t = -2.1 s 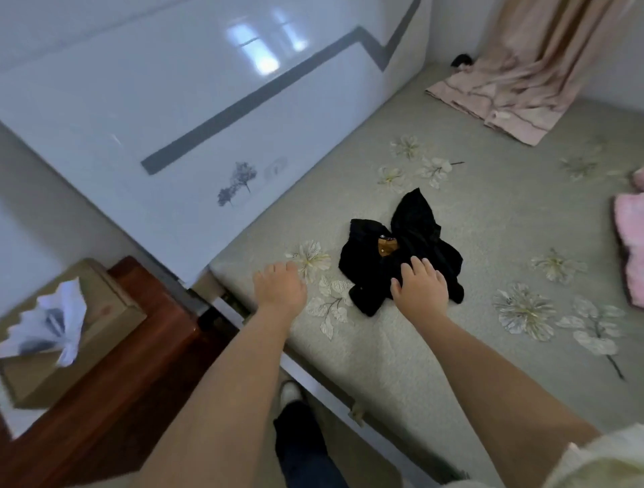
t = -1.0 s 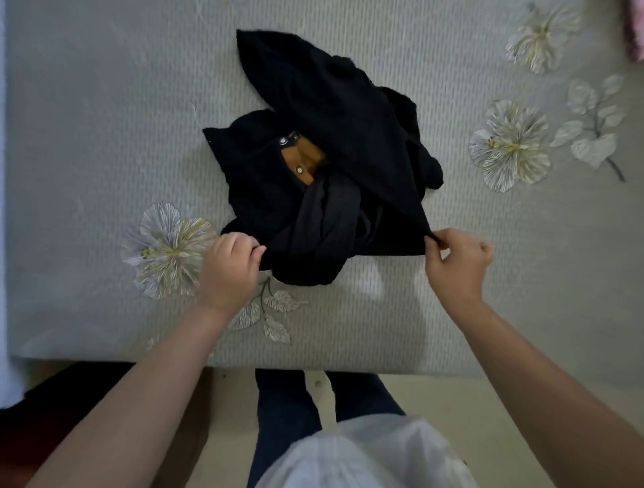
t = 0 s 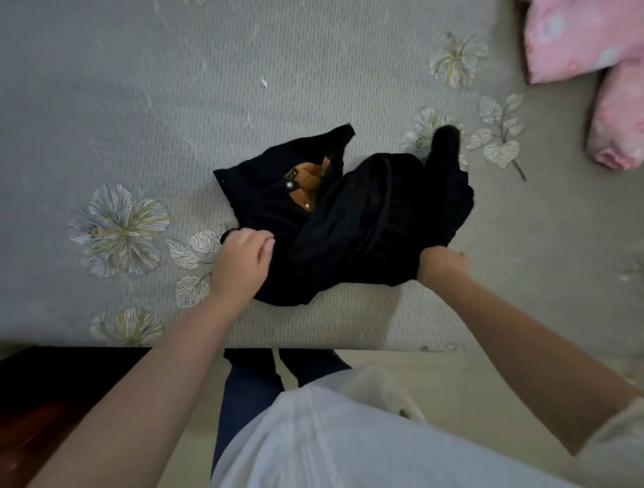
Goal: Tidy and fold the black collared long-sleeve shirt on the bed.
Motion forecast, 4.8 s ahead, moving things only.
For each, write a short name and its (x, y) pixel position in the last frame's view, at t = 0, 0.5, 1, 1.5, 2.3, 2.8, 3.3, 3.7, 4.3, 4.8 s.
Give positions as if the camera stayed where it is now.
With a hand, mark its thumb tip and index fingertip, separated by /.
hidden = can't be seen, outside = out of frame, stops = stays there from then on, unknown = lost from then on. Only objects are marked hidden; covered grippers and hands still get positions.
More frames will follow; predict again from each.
black collared long-sleeve shirt: (347, 221) (338, 225) (341, 244) (337, 244) hidden hidden hidden hidden hidden (229, 162)
left hand: (268, 239)/(267, 235) (232, 218)/(234, 224) (236, 227)/(232, 230) (219, 190)/(223, 190) unknown
right hand: (425, 268)/(424, 278) (345, 157)/(349, 158) (369, 260)/(376, 265) (368, 174)/(383, 187) unknown

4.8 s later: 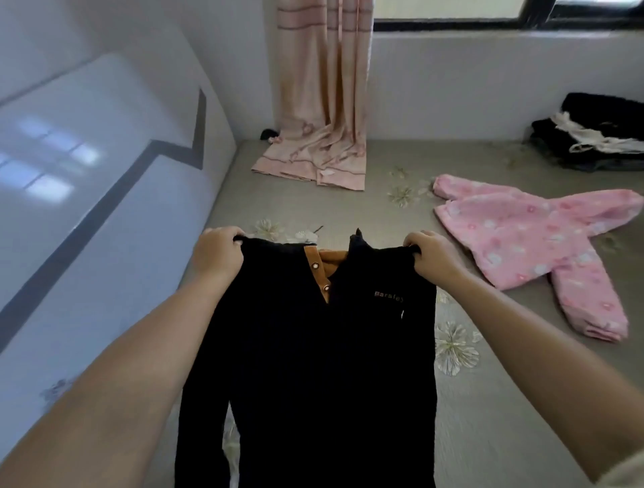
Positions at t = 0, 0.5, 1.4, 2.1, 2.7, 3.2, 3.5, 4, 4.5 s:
black collared long-sleeve shirt: (322, 377) (320, 329) (314, 351) (317, 369) (313, 359) (318, 351) (298, 362) (305, 353) (313, 351)
left hand: (231, 238)/(242, 232) (250, 240)/(255, 237) (274, 375)/(261, 357) (237, 472)/(228, 438) (326, 400)/(316, 371) (310, 353)/(303, 343) (242, 326)/(234, 327) (262, 335)/(260, 325) (293, 332)/(293, 326)
right hand: (419, 253)/(407, 247) (385, 240)/(374, 239) (363, 359)/(369, 348) (433, 470)/(428, 463) (430, 416)/(433, 424) (399, 278)/(395, 277) (303, 324)/(293, 318) (353, 317)/(349, 310) (395, 326)/(392, 314)

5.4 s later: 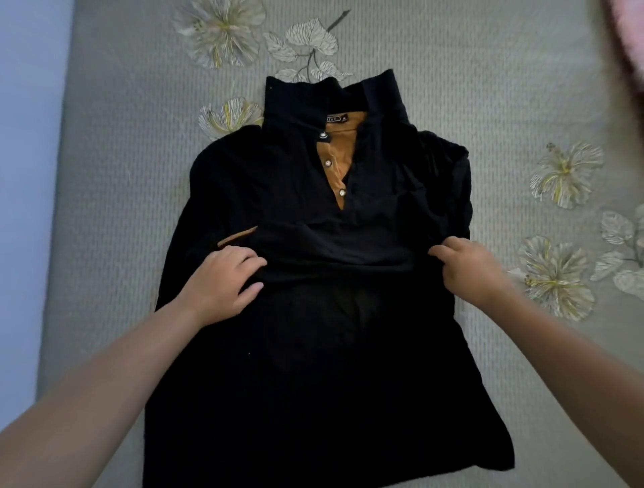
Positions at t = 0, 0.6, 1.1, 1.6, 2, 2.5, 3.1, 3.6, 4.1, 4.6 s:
black collared long-sleeve shirt: (327, 297) (328, 283) (330, 280) (325, 279) (326, 292) (306, 322) (340, 299) (332, 282) (339, 277) (340, 278)
left hand: (255, 287)/(254, 266) (211, 190)/(208, 192) (238, 232)/(214, 205) (218, 295)/(181, 264) (167, 471)/(157, 466) (64, 398)/(57, 400) (270, 275)/(267, 240) (235, 231)/(231, 209) (206, 195)/(215, 194) (220, 209)/(225, 183)
right hand: (452, 261)/(435, 248) (486, 166)/(490, 163) (384, 211)/(395, 180) (366, 253)/(374, 221) (252, 411)/(245, 374) (279, 411)/(267, 375) (418, 354)/(424, 338) (413, 298)/(404, 294) (469, 203)/(463, 220) (473, 235)/(458, 215)

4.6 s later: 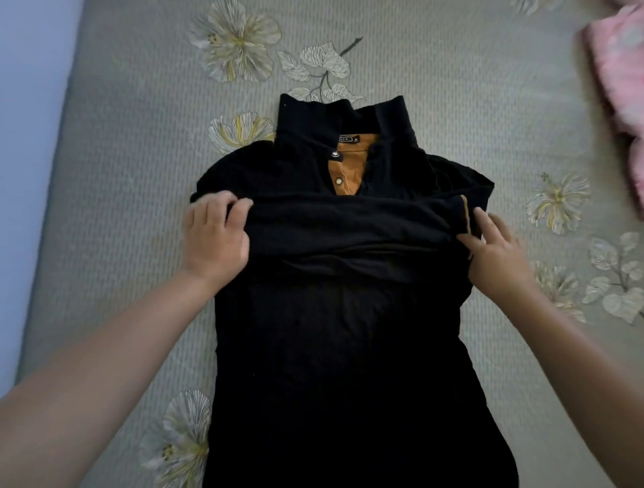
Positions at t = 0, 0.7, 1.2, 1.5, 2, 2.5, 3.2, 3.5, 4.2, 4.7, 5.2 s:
black collared long-sleeve shirt: (342, 297) (345, 299) (344, 296) (342, 298) (344, 300) (345, 299) (332, 287) (332, 287) (337, 294) (340, 306) (350, 374)
left hand: (232, 224)/(239, 198) (224, 265)/(226, 240) (238, 260)/(231, 245) (236, 245)/(239, 246) (240, 255)/(227, 274) (224, 203)/(219, 209) (310, 416)/(287, 378) (309, 409)/(293, 370) outside outside outside
right hand: (478, 259)/(463, 239) (477, 239)/(465, 236) (477, 236)/(467, 232) (485, 223)/(476, 219) (454, 274)/(447, 270) (471, 213)/(466, 210) (382, 404)/(381, 377) (384, 407)/(380, 376) (456, 477)/(430, 442) outside outside

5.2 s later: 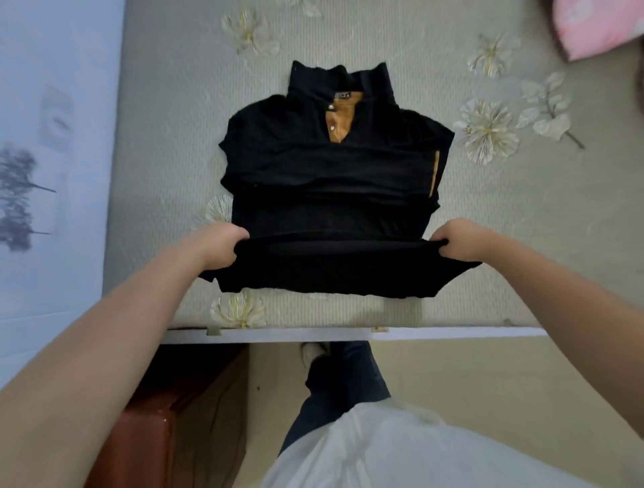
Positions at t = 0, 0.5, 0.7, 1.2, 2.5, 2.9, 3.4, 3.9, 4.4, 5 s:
black collared long-sleeve shirt: (337, 196) (332, 181) (334, 172) (329, 178) (382, 178) (367, 162) (366, 171) (358, 172) (359, 169) (358, 159)
left hand: (228, 248)/(241, 253) (241, 88)/(247, 88) (247, 47)/(252, 40) (293, 133)/(288, 119) (466, 76)/(474, 71) (369, 83)/(386, 69) (380, 128)/(410, 123) (322, 128)/(335, 130) (302, 161)/(340, 148) (311, 166)/(331, 157)
right hand: (443, 247)/(429, 252) (449, 94)/(447, 96) (440, 60)/(442, 54) (387, 134)/(381, 120) (518, 147)/(520, 146) (420, 167)/(419, 154) (381, 202)/(381, 185) (348, 218)/(349, 197) (314, 234)/(340, 205) (354, 199)/(357, 202)

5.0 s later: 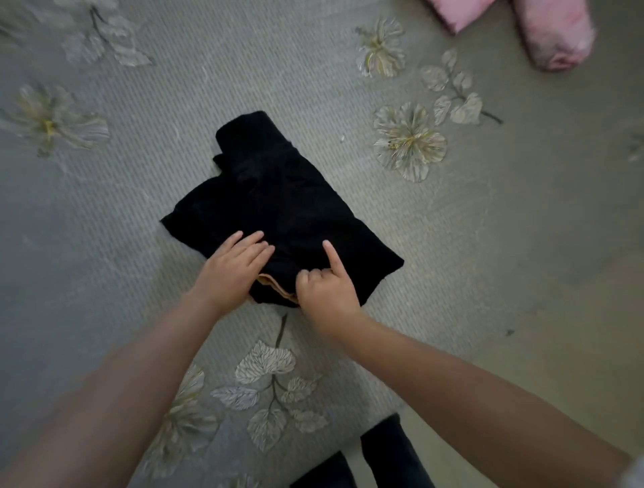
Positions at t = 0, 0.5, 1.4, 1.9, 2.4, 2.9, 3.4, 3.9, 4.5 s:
black collared long-sleeve shirt: (282, 216) (498, 267) outside outside outside outside outside outside outside
left hand: (236, 277)/(257, 253) (461, 247)/(463, 232) unknown
right hand: (312, 302)/(317, 302) (568, 311)/(563, 274) unknown

